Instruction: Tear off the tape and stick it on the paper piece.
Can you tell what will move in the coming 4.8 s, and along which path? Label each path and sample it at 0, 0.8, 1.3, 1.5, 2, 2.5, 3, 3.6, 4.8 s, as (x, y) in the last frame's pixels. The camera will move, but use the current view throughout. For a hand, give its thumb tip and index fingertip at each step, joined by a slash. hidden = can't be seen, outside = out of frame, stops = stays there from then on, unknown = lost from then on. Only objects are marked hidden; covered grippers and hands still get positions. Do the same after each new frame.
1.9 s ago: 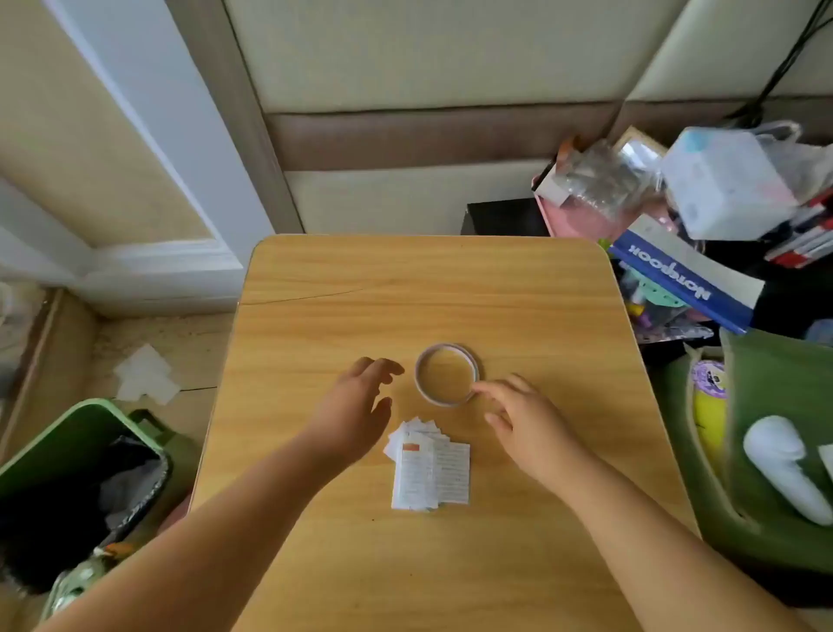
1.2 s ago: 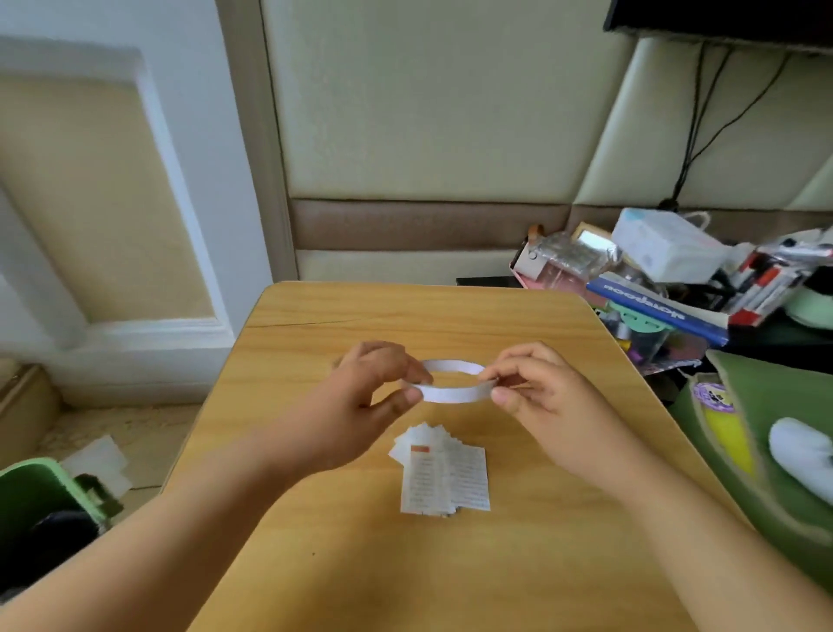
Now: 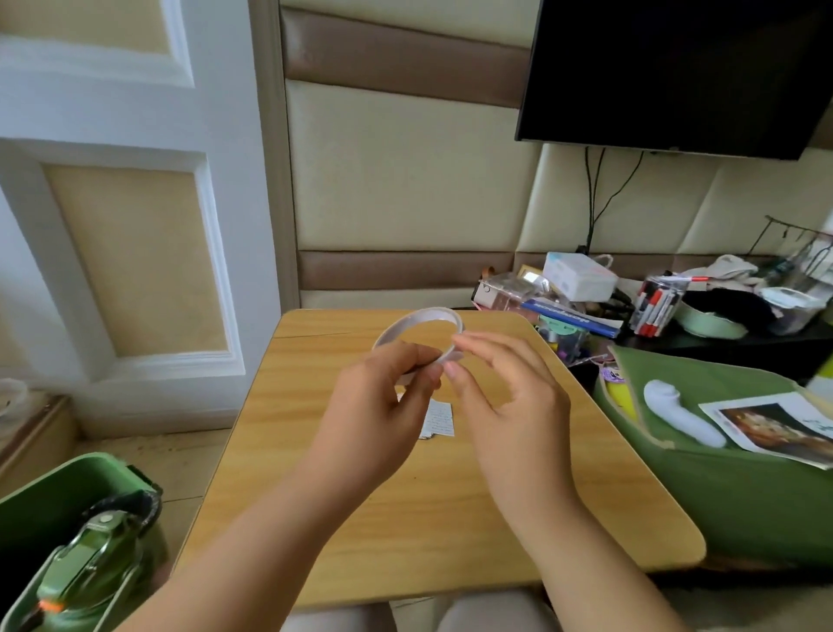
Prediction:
white tape roll: (418, 343) (425, 350) (425, 352) (394, 339) (392, 343) (407, 367) (423, 377) (378, 391) (411, 413)
small white tape piece (backing): hidden hidden hidden (444, 351) (454, 348) hidden hidden (449, 324) (422, 338)
left hand: (437, 363)/(454, 361) (443, 344)/(447, 359) (426, 335)/(429, 352) (401, 344)/(404, 353) (402, 349)/(400, 340) (405, 346)/(411, 313) (379, 351)/(387, 332) (392, 341)/(402, 330) (418, 352)/(436, 349)
right hand: (451, 362)/(452, 334) (449, 347)/(446, 345) (437, 358)/(435, 363) (447, 363)/(439, 353) (468, 356)/(449, 352) (433, 369)/(471, 318) (420, 392)/(482, 317) (468, 347)/(453, 323) (481, 345)/(433, 329)

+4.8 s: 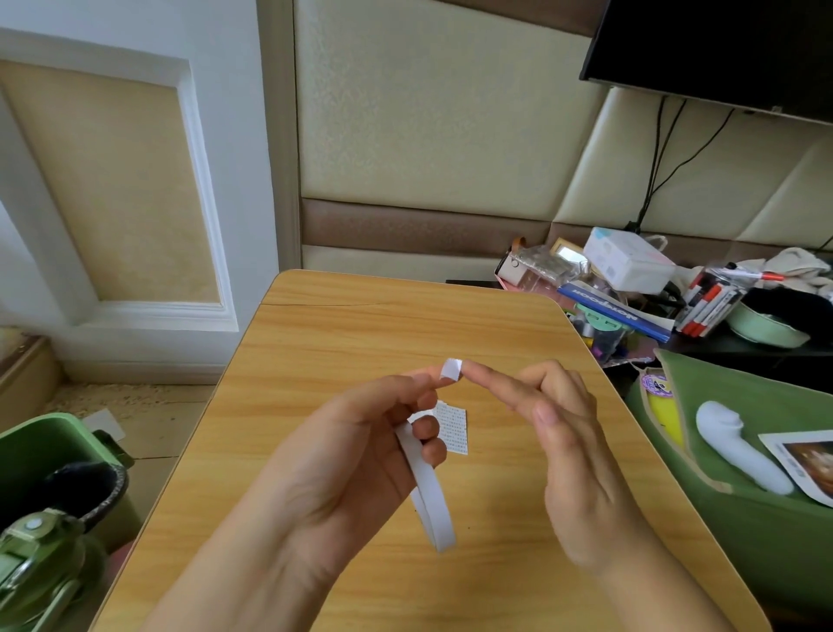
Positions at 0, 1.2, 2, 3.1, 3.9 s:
white tape roll: (424, 485) (433, 437) (416, 412) (421, 431) hidden
small white tape piece (backing): (452, 369) (479, 343) (448, 353) (459, 367) (462, 370)
left hand: (446, 402)/(471, 385) (462, 407)/(508, 351) (435, 393)/(463, 358) (445, 411)/(476, 371) (447, 413)/(480, 372)
right hand: (542, 391)/(468, 352) (483, 352)/(478, 350) (445, 364)/(442, 361) (459, 372)/(457, 373) (461, 375)/(458, 375)

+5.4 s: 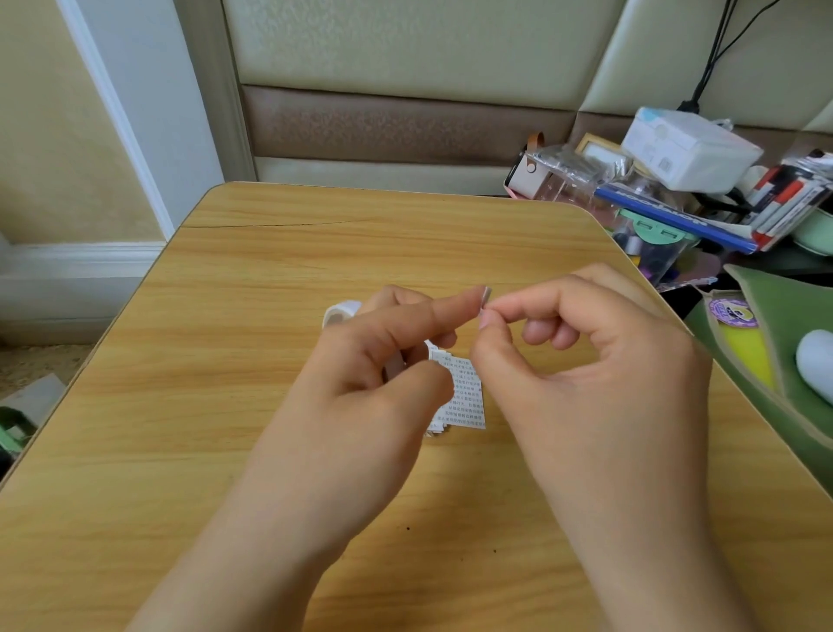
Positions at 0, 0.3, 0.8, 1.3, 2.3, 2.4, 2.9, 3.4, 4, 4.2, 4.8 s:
white tape roll: (358, 336) (379, 347) (403, 425) (384, 421) (367, 415) (366, 415) (362, 416) (370, 417) (382, 424) (382, 423) (386, 448)
small white tape piece (backing): (485, 297) (488, 301) (494, 300) (519, 333) hidden hidden hidden (501, 374) stops
clear adhesive tape piece: hidden hidden (477, 302) (431, 302) (408, 296) (407, 295) (402, 297) (415, 297) (469, 346) (471, 347) (479, 366)
printed paper piece: (463, 394) (463, 394) (463, 394) (463, 394) (463, 394) (462, 399) (467, 413) (459, 476) stops
left hand: (447, 383)/(521, 290) (453, 387)/(527, 301) (445, 379)/(508, 304) (413, 363)/(459, 320) (385, 352)/(438, 304) (385, 354)/(438, 305) (383, 354)/(436, 305) (390, 333)/(439, 307) (397, 298)/(481, 365) (403, 311)/(485, 363) (428, 321)/(499, 374)
right hand: (489, 318)/(486, 332) (493, 323)/(485, 327) (506, 318)/(497, 327) (523, 324)/(519, 339) (441, 384)/(442, 337) (442, 391)/(445, 356) (476, 369)/(486, 380) (474, 437)/(506, 443) (497, 345)/(478, 327) (487, 352)/(476, 341) (482, 363)/(480, 368)

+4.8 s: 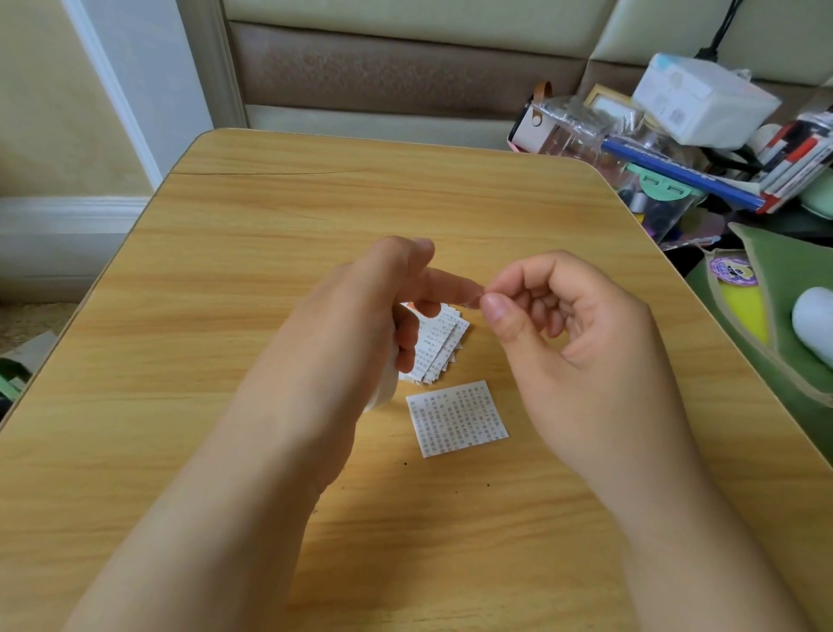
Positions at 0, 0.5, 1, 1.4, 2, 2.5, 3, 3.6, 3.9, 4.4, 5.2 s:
white tape roll: (385, 378) (383, 374) (384, 373) (324, 291) (288, 301) (288, 337) (313, 348) (326, 345) (319, 352) (295, 360) (246, 385)
clear adhesive tape piece: (479, 300) (473, 285) (474, 283) (480, 298) (469, 378) (460, 413) (456, 418) (459, 417) (459, 417) (459, 417) hidden
printed paper piece with orange mark: (429, 343) (429, 343) (429, 343) (429, 343) (429, 343) (429, 343) (429, 343) (429, 343) (429, 343) (429, 343) (396, 342)
left hand: (429, 250)/(499, 308) (421, 246)/(499, 292) (450, 246)/(502, 299) (438, 242)/(495, 299) (409, 299)/(446, 317) (405, 442)/(424, 422) (408, 453)/(434, 428) (410, 455)/(429, 423) (405, 457)/(430, 420) (405, 458)/(436, 420) (369, 475)/(394, 452)
right hand: (482, 300)/(480, 304) (475, 302)/(486, 280) (488, 291)/(481, 285) (479, 306)/(474, 311) (501, 377)/(468, 394) (498, 423)/(462, 424) (499, 432)/(460, 428) (515, 427)/(475, 410) (502, 448)/(460, 416) (512, 434)/(458, 411) (404, 347)/(406, 309)

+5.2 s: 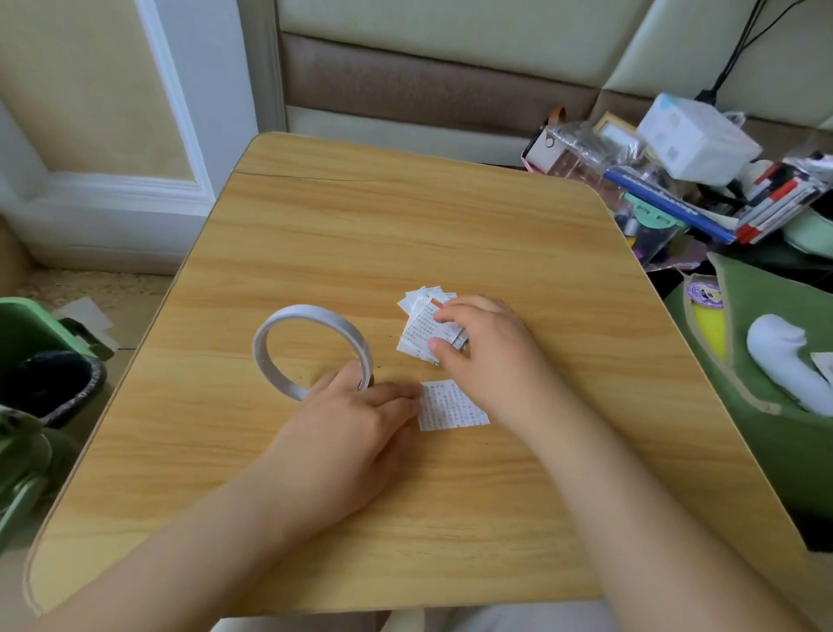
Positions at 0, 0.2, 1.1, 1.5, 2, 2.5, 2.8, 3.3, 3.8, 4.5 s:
white tape roll: (312, 354) (305, 368) (300, 382) (299, 380) (300, 382) (299, 379) (298, 378) (294, 377) (293, 376) (234, 393)
printed paper piece: (450, 405) (450, 405) (450, 405) (450, 405) (450, 405) (447, 408) (445, 410) (442, 413) (444, 407) (481, 391)
printed paper piece with orange mark: (429, 331) (428, 335) (435, 331) (442, 336) (438, 325) (448, 406) (446, 405) (444, 406) (443, 401) (477, 384)
left hand: (402, 426)/(417, 415) (398, 436)/(415, 413) (395, 440)/(412, 415) (396, 442)/(412, 418) (396, 443)/(412, 416) (395, 438)/(413, 416) (392, 441)/(411, 416) (391, 438)/(407, 417) (387, 444)/(412, 427) (387, 378)/(407, 370)
right hand: (429, 336)/(432, 306) (421, 341)/(427, 311) (430, 333)/(432, 318) (437, 341)/(444, 349) (457, 329)/(450, 335) (476, 403)/(476, 407) (473, 401)/(474, 409) (469, 398)/(472, 406) (449, 410)/(453, 401) (484, 378)/(474, 378)

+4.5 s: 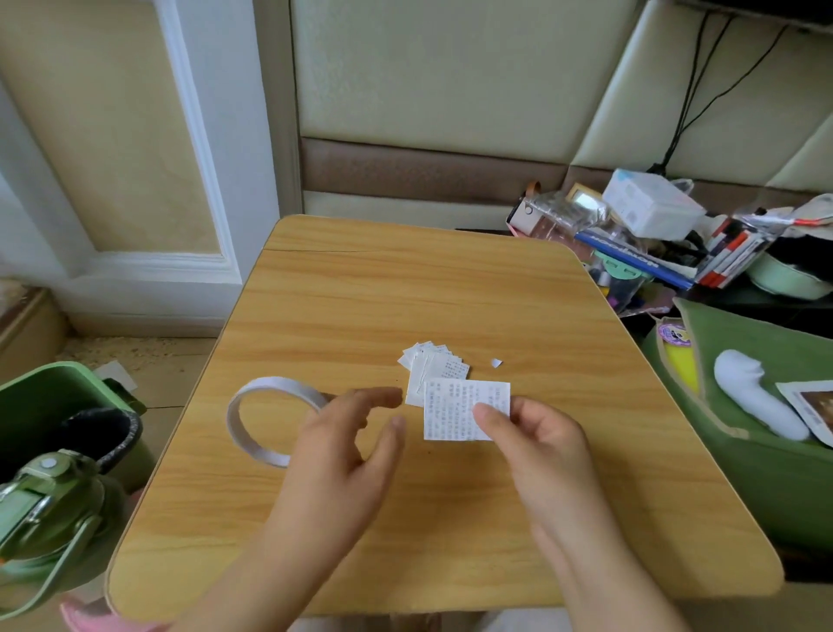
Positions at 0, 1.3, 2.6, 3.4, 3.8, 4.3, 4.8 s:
white tape roll: (280, 421) (342, 408) (346, 416) (333, 429) (326, 334) (314, 335) (320, 337)
printed paper piece: (466, 410) (515, 418) (518, 435) (510, 440) (506, 337) (502, 335) (497, 337)
printed paper piece with orange mark: (466, 410) (515, 418) (519, 437) (510, 442) (506, 337) (502, 335) (497, 338)
left hand: (395, 406)/(410, 400) (491, 406)/(475, 419) (484, 413)/(494, 431) (503, 428)/(469, 457) (468, 322)/(472, 338) (459, 318)/(464, 337) (459, 324)/(463, 338)
right hand: (472, 406)/(463, 406) (513, 414)/(534, 427) (556, 439)/(558, 425) (551, 432)/(552, 424) (534, 322)/(562, 339) (530, 322)/(557, 329) (524, 328)/(554, 333)

